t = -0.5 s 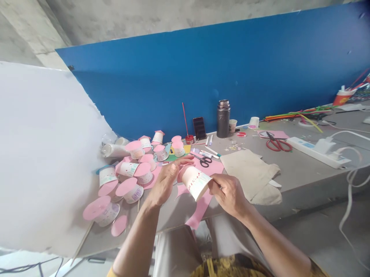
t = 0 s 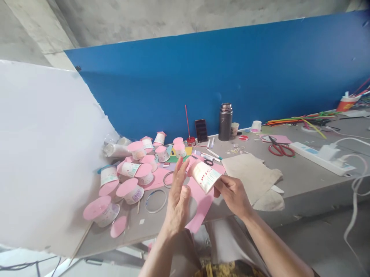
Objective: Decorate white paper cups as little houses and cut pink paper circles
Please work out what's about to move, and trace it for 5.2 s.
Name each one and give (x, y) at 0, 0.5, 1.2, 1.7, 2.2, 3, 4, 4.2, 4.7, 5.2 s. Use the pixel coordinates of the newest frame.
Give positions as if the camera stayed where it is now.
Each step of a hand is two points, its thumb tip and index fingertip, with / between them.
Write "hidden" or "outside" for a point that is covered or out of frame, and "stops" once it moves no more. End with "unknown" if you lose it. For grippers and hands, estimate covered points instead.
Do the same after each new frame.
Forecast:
decorated paper cup house with pink roof: (204, 175) (202, 178) (216, 171) (211, 173) (206, 174) (198, 166) (158, 156) (168, 159) (175, 158) (178, 161)
left hand: (185, 185)/(188, 163) (178, 174)/(191, 159) (179, 170)/(191, 161) (201, 187)/(197, 168) (197, 189)/(185, 163) (192, 185)/(192, 186) (160, 168)/(157, 167) (167, 168)/(164, 168) (170, 163)/(172, 165) (171, 164)/(172, 166)
right hand: (213, 178)/(216, 195) (213, 181)/(218, 198) (216, 184)/(216, 190) (209, 187)/(210, 194) (203, 189)/(207, 197) (202, 174)/(203, 186) (205, 174)/(205, 181) (204, 169)/(204, 175) (199, 163)/(199, 168) (200, 163)/(200, 169)

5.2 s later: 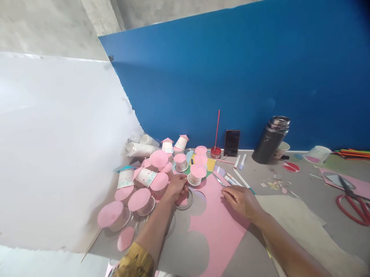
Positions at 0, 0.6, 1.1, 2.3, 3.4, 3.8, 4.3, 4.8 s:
decorated paper cup house with pink roof: (197, 174) (194, 176) (193, 177) (186, 174) stops
large pink paper sheet with circle cutouts: (220, 221) (220, 221) (220, 221) hidden (219, 219) (218, 236) (202, 198) (236, 255)
black-handled scissors: (220, 181) (220, 181) (220, 181) (220, 181) (232, 186) stops
left hand: (189, 175)/(190, 179) (187, 179)/(187, 176) (198, 188)/(185, 168) unknown
right hand: (224, 192)/(222, 196) (224, 192)/(222, 196) (224, 193)/(223, 197) (241, 178)/(239, 183) (235, 191)/(237, 190) stops

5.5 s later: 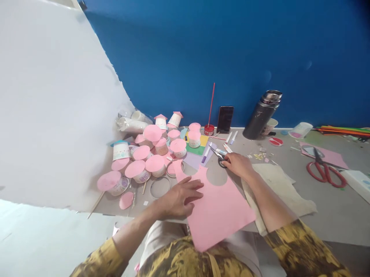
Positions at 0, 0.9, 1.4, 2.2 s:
large pink paper sheet with circle cutouts: (215, 206) (215, 195) (213, 187) (213, 187)
left hand: (192, 207)/(204, 199) (207, 189)/(208, 189) (226, 200)/(218, 199) (219, 192)/(217, 197)
right hand: (223, 162)/(226, 162) (223, 162)/(225, 163) (226, 153)/(229, 159) (208, 166)/(214, 169)

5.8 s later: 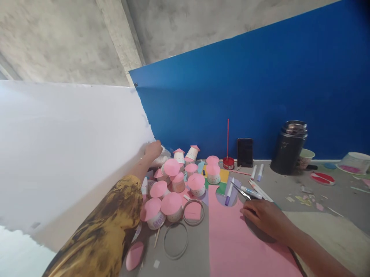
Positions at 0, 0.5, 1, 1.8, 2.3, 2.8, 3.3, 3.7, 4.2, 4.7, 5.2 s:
plain white paper cup: hidden hidden (193, 155) (244, 202) (233, 220) (233, 219) (235, 220) (248, 194) (267, 181) (259, 184) (257, 188)
small gray ring: (193, 212) (193, 212) (193, 212) (193, 212) (193, 212) (193, 212) (193, 212) (193, 212) (196, 208) (234, 224) (232, 225)
left hand: (162, 150)/(159, 146) (161, 144)/(157, 143) (180, 155)/(182, 157) outside/(254, 267) (238, 231)/(221, 191) (234, 227)/(221, 195) (235, 233)/(220, 195) (235, 233)/(225, 198) (199, 214)/(197, 219) (228, 239)/(231, 249) (226, 241)/(233, 251)
right hand: (244, 208)/(248, 220) (243, 207)/(247, 219) (244, 202)/(240, 187) (248, 202)/(247, 189) (237, 215)/(237, 194) (254, 190)/(254, 197) (248, 199)/(248, 200) (247, 199)/(247, 185) (263, 182)/(270, 173) (260, 182)/(263, 174) (258, 186)/(258, 178)

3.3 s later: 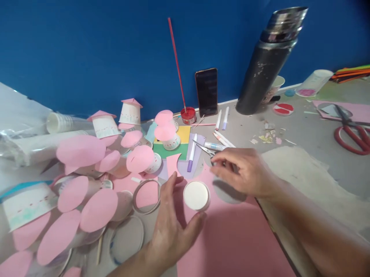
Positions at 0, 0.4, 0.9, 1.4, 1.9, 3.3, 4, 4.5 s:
plain white paper cup: (196, 198) (210, 162) (232, 133) (224, 142) (221, 146) (219, 151) (236, 129) (243, 126)
small gray ring: (147, 196) (147, 196) (150, 192) (196, 196) stops
left hand: (198, 209)/(173, 175) (197, 213)/(179, 181) (152, 203)/(153, 204) (190, 219)/(194, 227) (189, 220)/(197, 226) (193, 214)/(199, 221) (200, 215)/(205, 205) (199, 217)/(207, 212)
right hand: (210, 169)/(211, 167) (209, 170)/(209, 149) (227, 136)/(236, 121) (225, 140)/(228, 126) (223, 145)/(222, 132) (221, 150)/(220, 136) (233, 132)/(243, 119) (240, 128)/(250, 113)

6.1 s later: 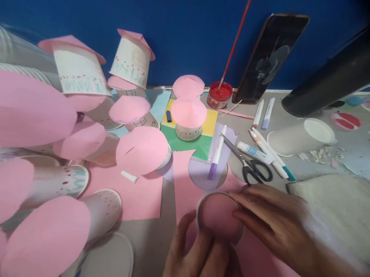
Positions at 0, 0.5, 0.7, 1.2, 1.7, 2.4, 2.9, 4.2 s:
white marker with peach tip: (267, 147) (267, 147) (267, 147) (267, 147) (267, 147) (267, 147) (263, 136) (256, 175)
right hand: (239, 211)/(229, 200) (242, 212)/(227, 202) (245, 211)/(230, 203) (271, 179)/(260, 177) (278, 167)/(279, 170) (276, 166)/(272, 166) (282, 167)/(274, 162) (270, 176)/(258, 177)

